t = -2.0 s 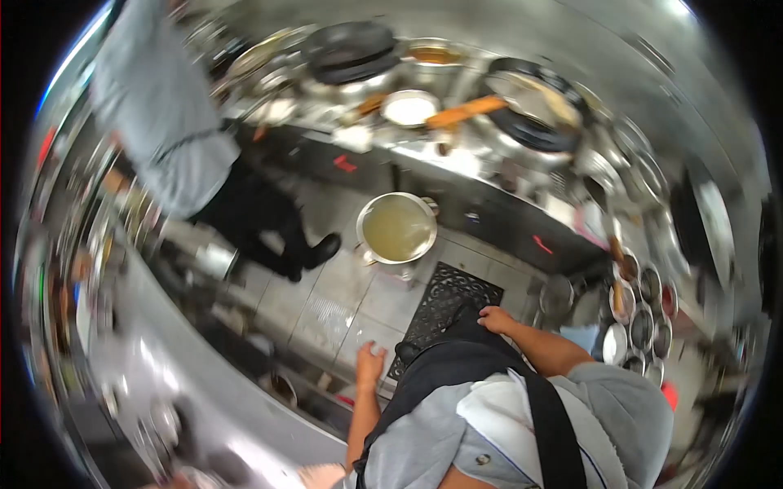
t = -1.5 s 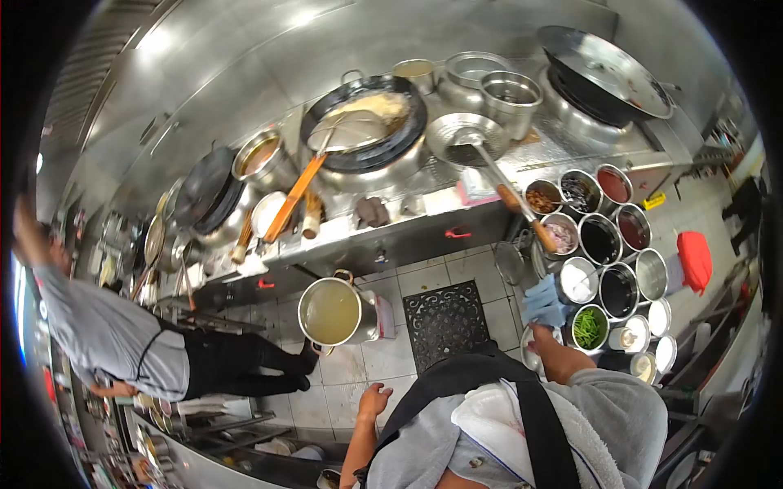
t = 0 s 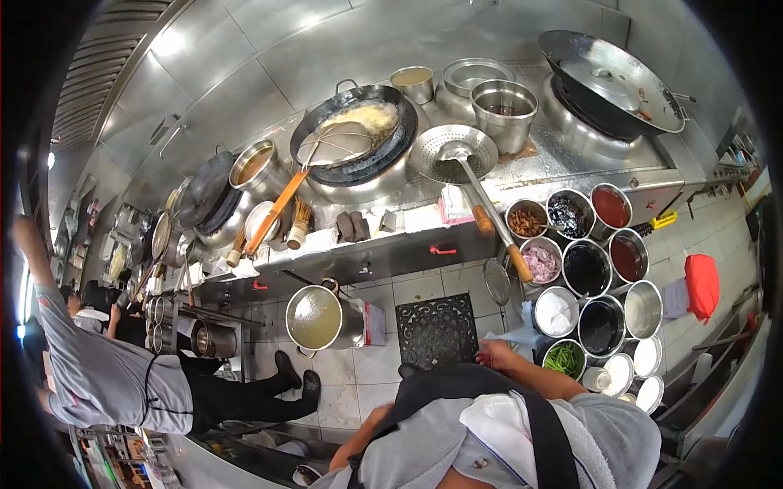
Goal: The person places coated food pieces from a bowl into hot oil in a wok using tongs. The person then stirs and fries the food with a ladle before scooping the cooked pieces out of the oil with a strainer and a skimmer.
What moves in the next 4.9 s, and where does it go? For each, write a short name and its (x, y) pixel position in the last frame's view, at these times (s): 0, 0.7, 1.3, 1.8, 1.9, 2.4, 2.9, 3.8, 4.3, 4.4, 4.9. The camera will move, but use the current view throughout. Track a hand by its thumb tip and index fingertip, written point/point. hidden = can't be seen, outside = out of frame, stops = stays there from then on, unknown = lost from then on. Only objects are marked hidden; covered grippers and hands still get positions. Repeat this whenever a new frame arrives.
left hand: (401, 397)/(407, 399) (395, 417)/(394, 417) (381, 421)/(382, 421) (368, 432)/(370, 432) (371, 431)/(373, 430) (361, 387)/(363, 388) (371, 357)/(371, 361) (376, 340)/(375, 346) stops
right hand: (478, 339)/(477, 345) (467, 388)/(457, 385) (451, 384)/(454, 380) (462, 379)/(467, 375) (460, 374)/(467, 373) (459, 313)/(463, 319) (446, 247)/(449, 254) (446, 245)/(448, 253) (447, 246)/(449, 253) (447, 246)/(449, 254) (448, 275)/(453, 282)

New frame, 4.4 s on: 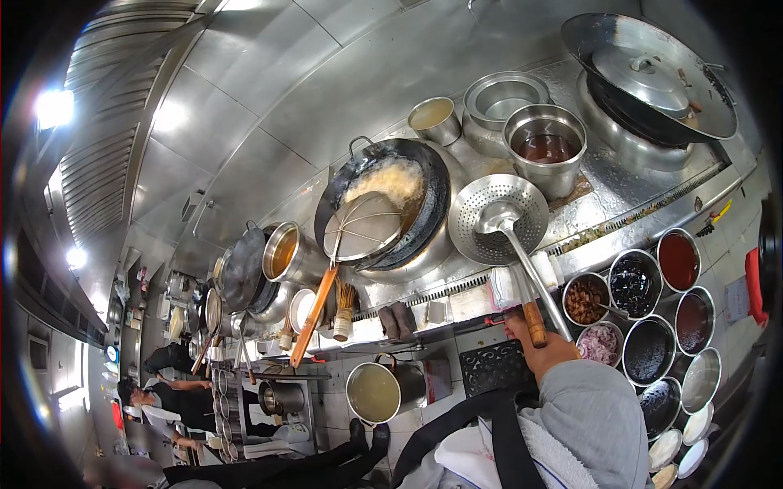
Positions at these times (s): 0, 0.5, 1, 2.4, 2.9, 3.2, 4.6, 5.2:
mesh skimmer with wooden handle: (341, 247) (341, 247) (341, 247) (341, 247) (341, 250) (340, 243) (360, 246) (342, 233)
long steel ladle: (533, 274) (533, 274) (533, 274) (529, 273) (512, 252) (429, 251) (400, 246) (378, 244)
batch of battered food pieces: (388, 183) (388, 183) (388, 183) (388, 183) (388, 183) (388, 183) (366, 218) (335, 220)
left hand: (432, 425)/(432, 429) (434, 424)/(433, 427) (431, 438)/(430, 437) (403, 413)/(407, 418) (308, 333)/(291, 316) (300, 314)/(296, 308) (328, 318)/(334, 315) (319, 330)/(322, 321)
right hand: (502, 315)/(505, 322) (504, 349)/(511, 353) (521, 398)/(528, 402) (559, 355)/(559, 322) (534, 356)/(540, 322) (444, 334)/(448, 304) (408, 307)/(412, 288) (401, 329)/(402, 292)

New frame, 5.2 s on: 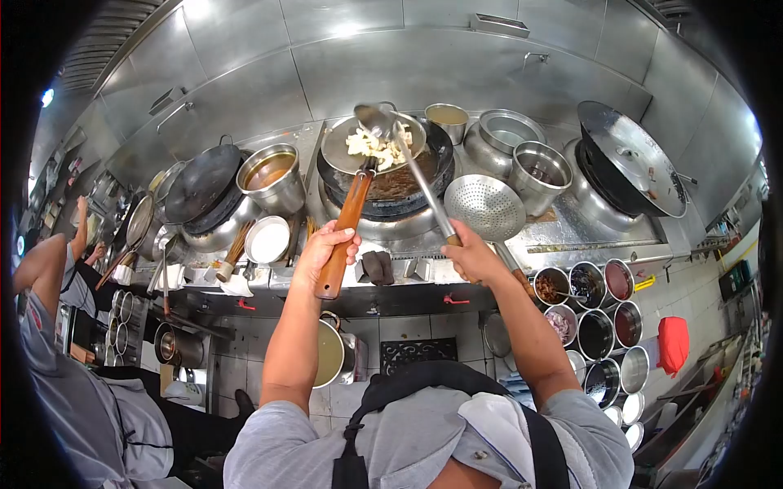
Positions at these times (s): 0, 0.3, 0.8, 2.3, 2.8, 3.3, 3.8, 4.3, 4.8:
mesh skimmer with wooden handle: (368, 164) (366, 172) (375, 175) (377, 161) (386, 174) (357, 189) (354, 188) (357, 184) (353, 190)
long steel ladle: (420, 178) (421, 166) (412, 184) (502, 161) (502, 149) (426, 176) (407, 138) (424, 148) (412, 163)
batch of battered food pieces: (379, 145) (379, 150) (385, 154) (413, 158) (372, 146) stops
left hand: (353, 230)/(351, 225) (354, 236)/(353, 230) (361, 239)/(360, 233) (336, 227)/(339, 212) (338, 224)/(335, 210) (320, 242)/(310, 224) (325, 244)/(316, 228) (328, 236)/(320, 222) (326, 249)/(317, 234)
right hand: (444, 248)/(445, 220) (439, 244)/(440, 217) (432, 260)/(433, 235) (505, 247)/(513, 219) (510, 233)/(516, 202) (460, 222)/(457, 199) (434, 173)/(431, 159) (456, 185)/(449, 165) (439, 199)/(433, 175)

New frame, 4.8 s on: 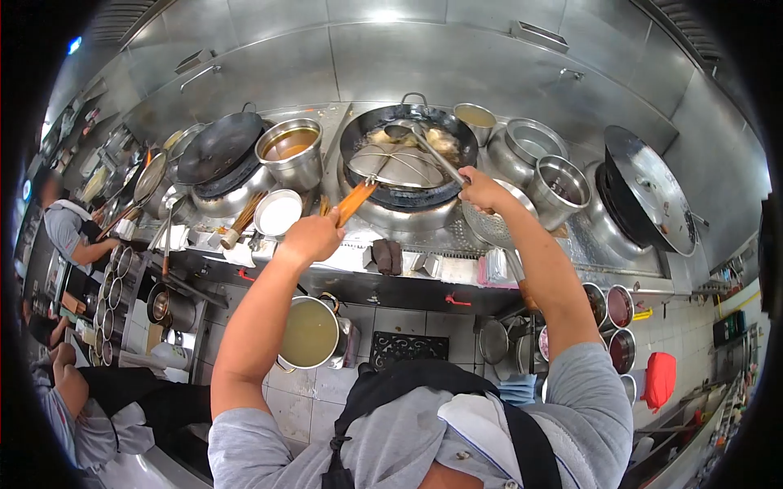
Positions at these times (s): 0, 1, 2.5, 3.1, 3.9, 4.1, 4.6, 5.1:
mesh skimmer with wooden handle: (377, 175) (399, 179) (378, 175) (363, 167) (360, 162) (355, 152) (388, 119) (402, 149)
long steel ladle: (439, 158) (453, 160) (419, 137) (464, 156) (486, 186) stops
left hand: (341, 230)/(334, 214) (411, 257)/(393, 225) (325, 256)/(323, 229) (308, 241)/(308, 214) (301, 236)/(300, 209) (298, 226)/(296, 199) (350, 217)/(352, 191) (350, 236)/(356, 213)
right hand: (461, 197)/(458, 173) (471, 207)/(472, 186) (458, 159)/(444, 153) (500, 191)/(486, 175) (525, 228)/(510, 205) (530, 231)/(515, 209) stops

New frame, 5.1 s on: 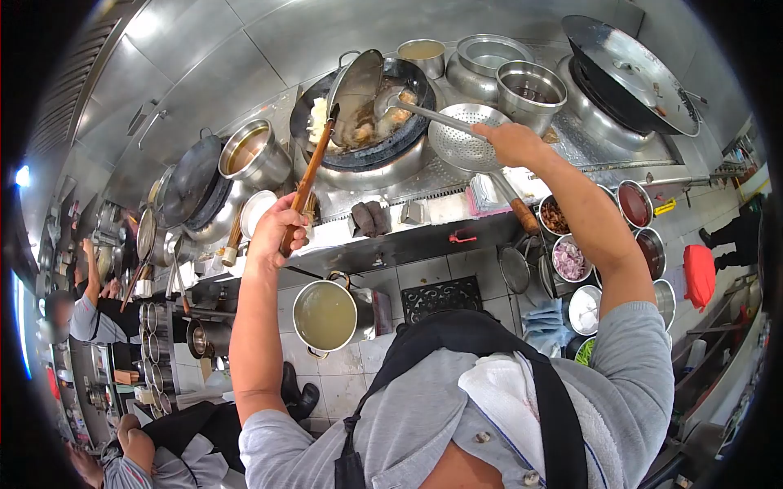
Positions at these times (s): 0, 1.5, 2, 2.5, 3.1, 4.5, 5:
mesh skimmer with wooden handle: (336, 112) (339, 142) (341, 141) stops
long steel ladle: (438, 117) (352, 77) (389, 93) (394, 102) (407, 87) (421, 95) (440, 113)
left hand: (300, 219)/(303, 194) (305, 237)/(298, 223) (310, 240)/(300, 221) (341, 240)/(324, 213) (319, 290)/(303, 269) (388, 350)/(386, 353) (395, 332)/(393, 331)
right hand: (501, 146)/(475, 128) (378, 94)/(372, 83) (415, 121)/(404, 99) (425, 128)/(414, 106) (436, 134)/(431, 108) (447, 133)/(444, 109) (470, 161)/(469, 133)

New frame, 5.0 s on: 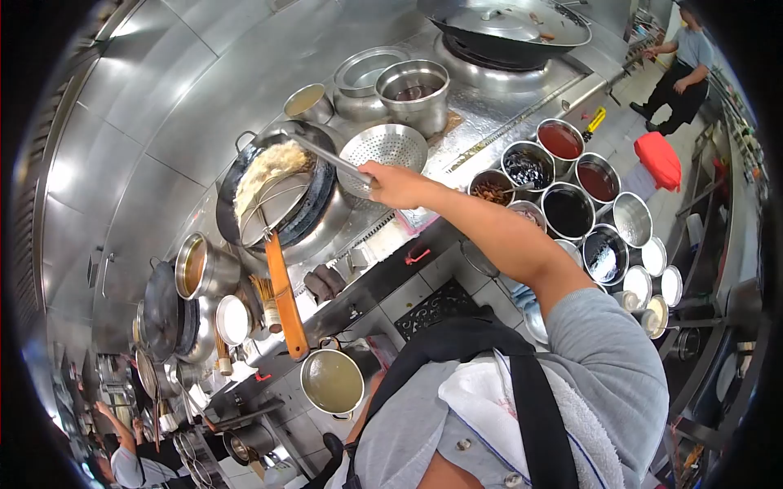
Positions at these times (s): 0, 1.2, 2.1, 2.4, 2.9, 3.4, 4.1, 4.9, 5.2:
long steel ladle: (334, 160) (433, 192) stops
left hand: (397, 369)/(395, 369) (421, 441)/(414, 439) outside outside outside stops
right hand: (374, 195)/(362, 169) (423, 335)/(407, 325) (482, 390)/(478, 382) (485, 390)/(483, 383) (504, 388)/(504, 381) stops

